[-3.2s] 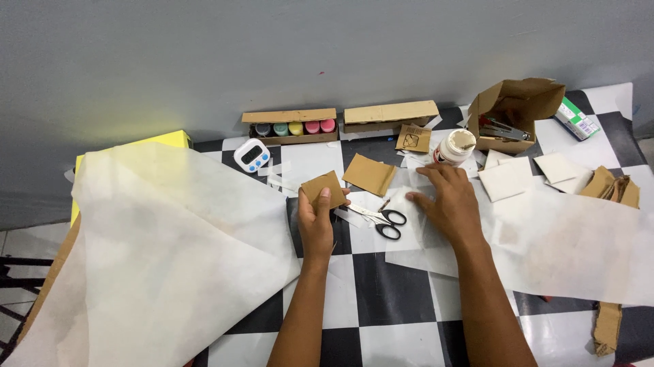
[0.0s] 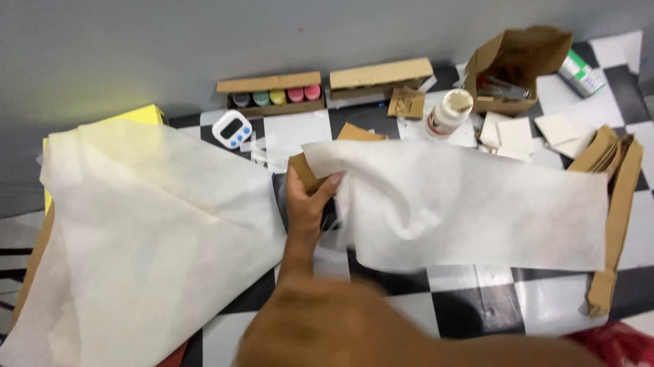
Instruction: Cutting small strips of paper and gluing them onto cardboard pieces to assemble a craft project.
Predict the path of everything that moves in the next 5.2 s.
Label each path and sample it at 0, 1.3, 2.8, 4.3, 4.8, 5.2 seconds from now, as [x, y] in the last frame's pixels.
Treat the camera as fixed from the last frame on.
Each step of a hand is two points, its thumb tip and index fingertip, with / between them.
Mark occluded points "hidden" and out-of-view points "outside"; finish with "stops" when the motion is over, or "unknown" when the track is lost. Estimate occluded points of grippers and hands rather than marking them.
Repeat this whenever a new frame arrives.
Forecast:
small brown cardboard square: [306, 172] [399, 233] [625, 189] [350, 216] [345, 214] [338, 210]
long translucent white paper strip: [465, 207] [391, 212] [490, 246] [460, 247] stops
left hand: [341, 176]/[317, 154] [403, 244]/[384, 245] [336, 217]/[342, 216] [347, 218]/[352, 200] [340, 218]/[346, 199] [332, 213]/[338, 194]
right hand: [251, 354]/outside [406, 237]/[399, 227] [617, 188]/[627, 180] [363, 208]/[360, 185] [356, 208]/[353, 193] [351, 203]/[348, 187]

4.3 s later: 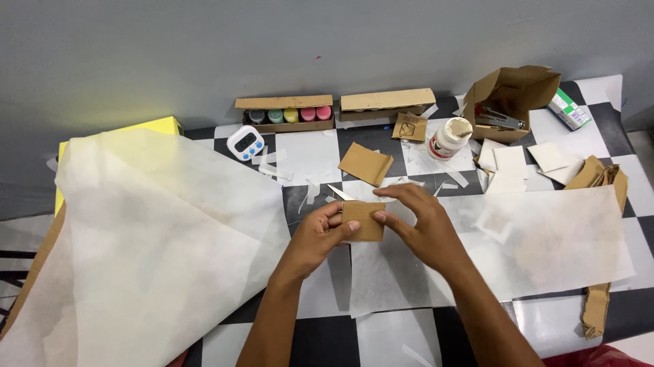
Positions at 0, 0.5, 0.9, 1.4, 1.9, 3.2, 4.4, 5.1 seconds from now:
small brown cardboard square: [363, 221] [356, 221] [350, 216] [349, 213] [367, 195] [335, 177] stops
wooden glue applicator stick: [464, 134] [464, 134] [464, 134] [464, 134] [464, 134] [458, 130] [410, 148] [358, 163]
left hand: [361, 223]/[363, 207] [353, 224]/[357, 206] [344, 218]/[349, 202] [345, 217]/[347, 199] [336, 199]/[318, 171] [332, 179]/[335, 159] [325, 181]/[331, 158] [305, 175]/[348, 157]
right hand: [375, 214]/[373, 192] [368, 215]/[365, 201] [363, 210]/[360, 195] [360, 211]/[356, 195] [385, 180]/[381, 183] [465, 122]/[468, 124] [453, 144]/[448, 133] [393, 155]/[383, 150]

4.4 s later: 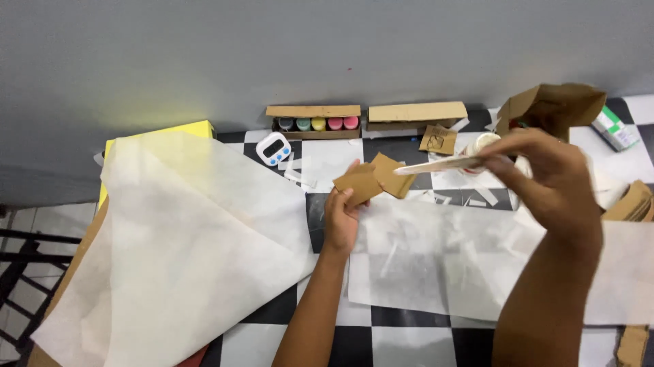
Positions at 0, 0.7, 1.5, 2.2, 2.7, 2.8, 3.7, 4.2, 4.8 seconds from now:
small brown cardboard square: [359, 186] [362, 189] [367, 202] [369, 203] [363, 198] [363, 198] [363, 202] [364, 204] [368, 202]
wooden glue applicator stick: [439, 164] [385, 175] [384, 177] [379, 193] [379, 177] [375, 174] [372, 182] [380, 171] [379, 181]
left hand: [350, 190]/[357, 167] [331, 184]/[374, 167] [326, 186]/[383, 182] [326, 187]/[384, 182] [319, 189]/[375, 175] [320, 190]/[374, 179] [317, 189]/[379, 183] [318, 191]/[378, 183] [333, 187]/[382, 185]
right hand: [486, 164]/[481, 152] [421, 169]/[412, 164] [422, 169]/[409, 165] [412, 181]/[400, 175] [414, 174]/[407, 167] [412, 173]/[407, 165] [407, 178]/[401, 172] [415, 169]/[410, 165] [414, 176]/[408, 173]

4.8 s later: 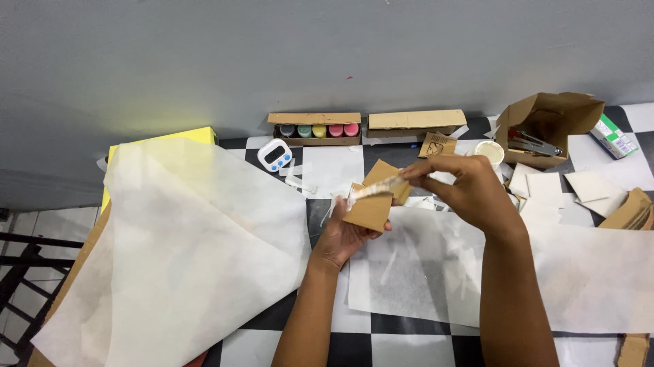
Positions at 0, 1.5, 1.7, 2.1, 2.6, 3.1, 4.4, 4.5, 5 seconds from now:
small brown cardboard square: [368, 208] hidden [347, 180] [340, 189] [352, 192] [373, 193] stops
wooden glue applicator stick: [378, 188] [420, 155] [419, 157] [403, 161] [405, 165] [402, 187] [387, 198] [386, 198] [385, 192]
left hand: [333, 192]/[381, 192] [359, 164]/[355, 143] [333, 178]/[342, 165] [334, 193]/[337, 177] [354, 199]/[342, 194] [371, 199]/[358, 198] [380, 202]/[372, 205] stops
right hand: [413, 183]/[407, 180] [461, 158]/[460, 152] [458, 159]/[458, 151] [440, 162]/[438, 154] [442, 165]/[444, 164] [427, 201]/[433, 172] [402, 217]/[400, 213] [402, 215]/[399, 211] [399, 215]/[403, 214]

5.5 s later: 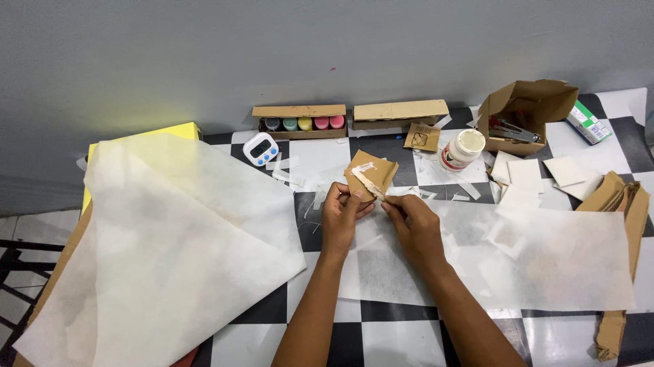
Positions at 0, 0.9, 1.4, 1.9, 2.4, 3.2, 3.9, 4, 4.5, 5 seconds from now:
small brown cardboard square: [364, 182] [367, 182] [370, 179] [363, 176] [362, 176] [357, 168] stops
wooden glue applicator stick: [369, 185] [381, 179] [371, 183] [385, 174] [387, 189] [476, 139] [456, 152] [457, 152] [448, 162] [448, 168]
white glue jar with red label: [463, 150] [463, 150] [463, 150] [463, 150] [463, 150] [459, 151] [444, 166] [444, 166] [436, 178] [437, 180]
left hand: [361, 190]/[356, 191] [361, 191]/[358, 192] [366, 192]/[362, 194] [359, 187]/[356, 190] [359, 189]/[355, 191] [348, 182]/[353, 176] [350, 182]/[355, 182] stops
right hand: [384, 202]/[386, 200] [395, 196]/[396, 193] [386, 202]/[387, 197] [401, 192]/[401, 189] [393, 196]/[394, 194] [486, 137]/[493, 129] [470, 148]/[470, 145] [470, 149]/[471, 146] [458, 166]/[462, 165] [455, 168]/[457, 165]

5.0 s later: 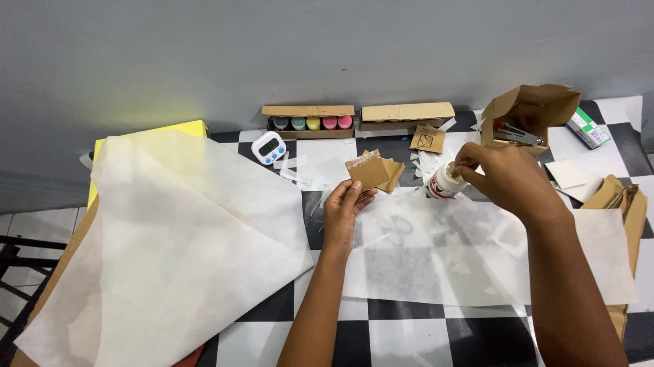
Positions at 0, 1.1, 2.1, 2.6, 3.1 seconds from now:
wooden glue applicator stick: [455, 170] [455, 168] [496, 156] [405, 187] [393, 190]
right hand: [461, 171]/[463, 168] [459, 176]/[463, 168] [526, 157]/[534, 153] [436, 197]/[435, 191] [418, 201]/[417, 195]

